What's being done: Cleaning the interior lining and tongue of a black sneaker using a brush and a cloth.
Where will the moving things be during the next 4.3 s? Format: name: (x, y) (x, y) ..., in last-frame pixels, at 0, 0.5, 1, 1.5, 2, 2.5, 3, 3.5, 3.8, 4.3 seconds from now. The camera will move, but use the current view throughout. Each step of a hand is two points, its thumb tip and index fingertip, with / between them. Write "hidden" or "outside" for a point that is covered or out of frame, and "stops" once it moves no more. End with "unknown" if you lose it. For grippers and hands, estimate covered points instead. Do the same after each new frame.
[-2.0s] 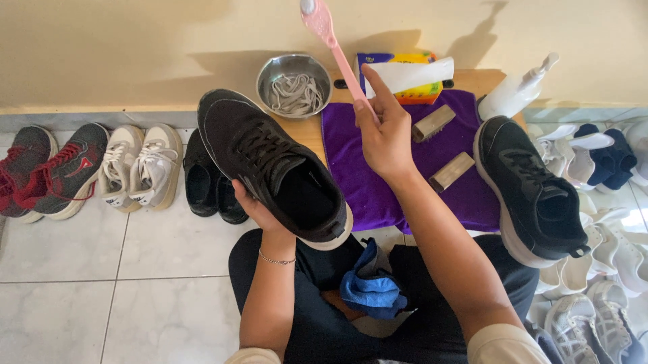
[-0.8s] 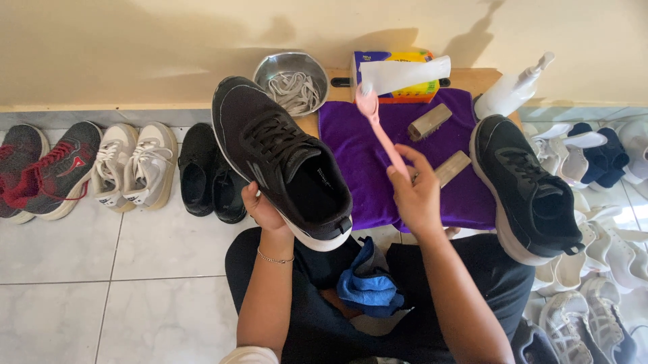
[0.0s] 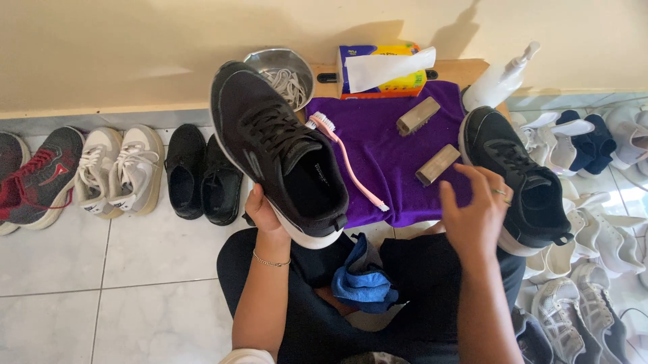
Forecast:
black sneaker with white sole: (277, 152) (290, 163) (293, 156) (280, 148) (271, 148) (312, 156) (349, 171) (337, 171) (335, 170) (344, 168)
pink long-handled brush: (347, 165) (347, 165) (329, 127) (381, 165) (390, 221) (359, 223) (400, 200) (413, 217) (403, 219) (392, 226)
left hand: (252, 184)/(268, 163) (250, 178)/(277, 151) (270, 202)/(289, 180) (277, 201)/(276, 167) (271, 196)/(275, 167) (311, 209)/(319, 176) (334, 221)/(343, 184) (323, 225)/(330, 183) (323, 223)/(332, 186) (327, 218)/(338, 188)
right hand: (443, 186)/(453, 168) (405, 210)/(406, 195) (367, 192)/(362, 176) (414, 195)/(412, 185) (450, 249)/(444, 236) (382, 243)/(375, 228) (402, 222)/(400, 211) (419, 231)/(422, 222) (417, 240)/(422, 230) (398, 241)/(398, 233)

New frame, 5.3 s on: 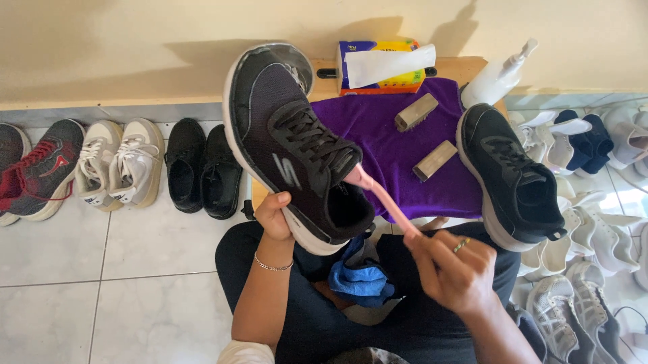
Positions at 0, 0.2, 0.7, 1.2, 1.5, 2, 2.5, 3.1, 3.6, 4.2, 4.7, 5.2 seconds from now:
black sneaker with white sole: (294, 152) (321, 159) (352, 169) (334, 159) (321, 148) (313, 147) (302, 143) (298, 145) (323, 157) (359, 134) (362, 112) (363, 136)
pink long-handled brush: (387, 202) (396, 206) (399, 217) (383, 222) (379, 218) (384, 224) (382, 210) (391, 233) (384, 245) (394, 213) (371, 208) (356, 217)
left hand: (286, 199)/(290, 167) (309, 212)/(313, 174) (336, 217)/(344, 181) (323, 208)/(327, 172) (315, 200)/(316, 168) (306, 190)/(309, 160) (290, 190)/(295, 159) (282, 198)/(292, 162) (300, 217)/(310, 170) (331, 193)/(340, 166) (304, 180)/(320, 159) (276, 172)/(294, 148)
right hand: (417, 238)/(414, 236) (418, 235)/(416, 231) (414, 228)/(402, 218) (397, 244)/(396, 233) (399, 246)/(400, 240) (400, 250)/(401, 225) (415, 233)/(407, 218) (429, 256)/(410, 236) (415, 258)/(398, 247) (393, 227)/(396, 216) (373, 220)/(377, 207) (388, 247)/(380, 216)

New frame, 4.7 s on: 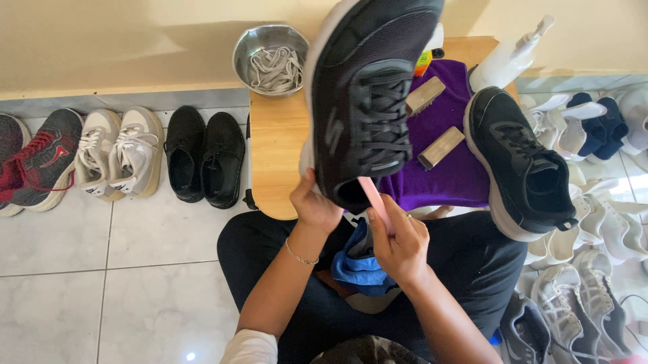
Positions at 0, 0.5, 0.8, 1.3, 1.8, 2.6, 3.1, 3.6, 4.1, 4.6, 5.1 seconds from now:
black sneaker with white sole: (364, 101) (366, 125) (394, 158) (350, 112) (353, 101) (344, 112) (338, 105) (349, 104) (356, 113) (337, 104) (341, 111)
pink long-handled brush: (374, 199) (358, 209) (348, 220) (331, 224) (359, 226) (363, 222) (375, 217) (399, 186) (421, 170) (394, 189) (413, 166)
left hand: (305, 171)/(322, 150) (277, 163)/(295, 138) (293, 163)/(309, 148) (276, 160)/(294, 141) (286, 165)/(309, 144) (289, 184)/(317, 169) (319, 188)/(329, 155) (322, 188)/(329, 152) (319, 191)/(329, 149) (304, 180)/(319, 152) (303, 191)/(317, 149)
right hand: (375, 212)/(380, 199) (390, 239)/(383, 208) (372, 238)/(356, 221) (363, 248)/(348, 229) (387, 261)/(380, 236) (398, 246)/(382, 223) (415, 239)/(393, 217) (442, 218)/(423, 188) (456, 196)/(437, 182) (437, 203)/(421, 191) (455, 188)/(438, 169)

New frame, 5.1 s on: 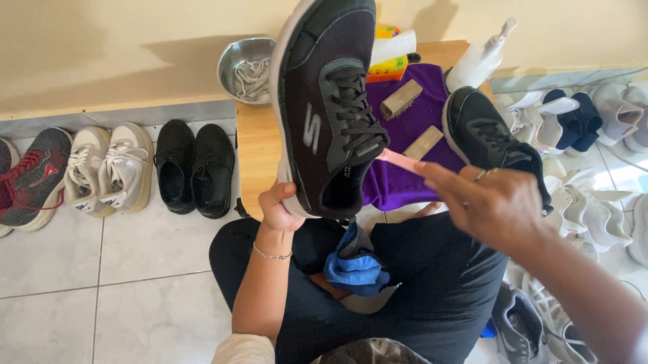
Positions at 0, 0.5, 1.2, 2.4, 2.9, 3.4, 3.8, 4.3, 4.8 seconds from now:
black sneaker with white sole: (328, 109) (323, 105) (342, 112) (366, 114) (396, 128) (317, 103) (359, 115) stops
pink long-handled brush: (400, 161) (384, 192) (364, 222) (386, 187) (369, 184) (352, 181) (402, 167) (390, 187) (371, 222)
left hand: (293, 189)/(306, 147) (289, 184)/(302, 147) (300, 185)/(310, 151) (335, 199)/(344, 164) (358, 212)/(357, 155) (302, 189)/(305, 149) (325, 205)/(334, 160) (312, 200)/(316, 154) (319, 203)/(326, 167)
right hand: (441, 180)/(425, 162) (440, 204)/(416, 187) (404, 233)/(383, 221) (390, 197)/(382, 178) (421, 171)/(404, 181) (391, 205)/(374, 190) (411, 166)/(401, 155) (421, 220)/(407, 198) (407, 232)/(385, 218)

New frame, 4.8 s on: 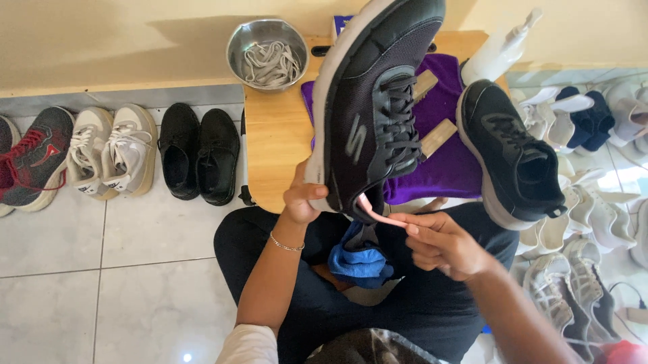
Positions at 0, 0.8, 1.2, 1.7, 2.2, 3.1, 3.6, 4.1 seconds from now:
black sneaker with white sole: (371, 106) (271, 81) (277, 86) (285, 95) (302, 93) (396, 125) (338, 107) (353, 106)
pink long-handled brush: (381, 217) (495, 144) (458, 96) (453, 126) stops
blue and grey cloth: (358, 258) (358, 258) (358, 258) (349, 254) (438, 231) (380, 225) (366, 203) (375, 202)
left hand: (325, 197)/(334, 159) (270, 174)/(280, 143) (272, 180)/(278, 146) (269, 172)/(289, 150) (284, 174)/(300, 147) (339, 205)/(349, 165) (302, 190)/(315, 150) (311, 196)/(326, 154)
right hand: (413, 227)/(392, 213) (492, 185)/(498, 159) (459, 131)/(461, 114) (358, 270)/(358, 240) (476, 268)/(469, 253) (329, 152)/(345, 156) (324, 240)/(343, 214) (380, 197)/(389, 217)

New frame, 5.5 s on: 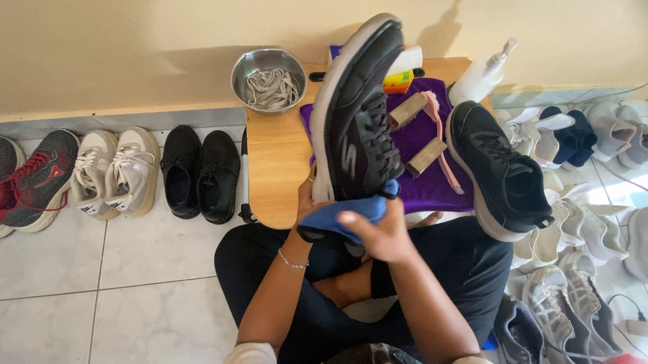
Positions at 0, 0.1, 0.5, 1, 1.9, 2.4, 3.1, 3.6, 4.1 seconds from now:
black sneaker with white sole: (356, 116) (349, 119) (336, 114) (371, 124) (382, 156) (352, 147) (291, 158) (395, 157) (380, 152)
blue and grey cloth: (344, 217) (335, 218) (405, 248) (350, 296) stops
left hand: (342, 197)/(328, 160) (338, 200)/(317, 153) (326, 217)/(293, 147) (362, 216)/(307, 177) (331, 218)/(345, 181) (321, 226)/(330, 210) (332, 227)/(346, 221) (375, 233)/(391, 225) (362, 196)/(353, 188)
right hand: (344, 214)/(361, 199) (331, 208)/(351, 218) (421, 255)/(423, 243) (388, 233)/(398, 183) (401, 210)/(393, 199) (357, 233)/(388, 162) (386, 244)/(391, 178) (406, 239)/(414, 183) (417, 216)/(390, 220)

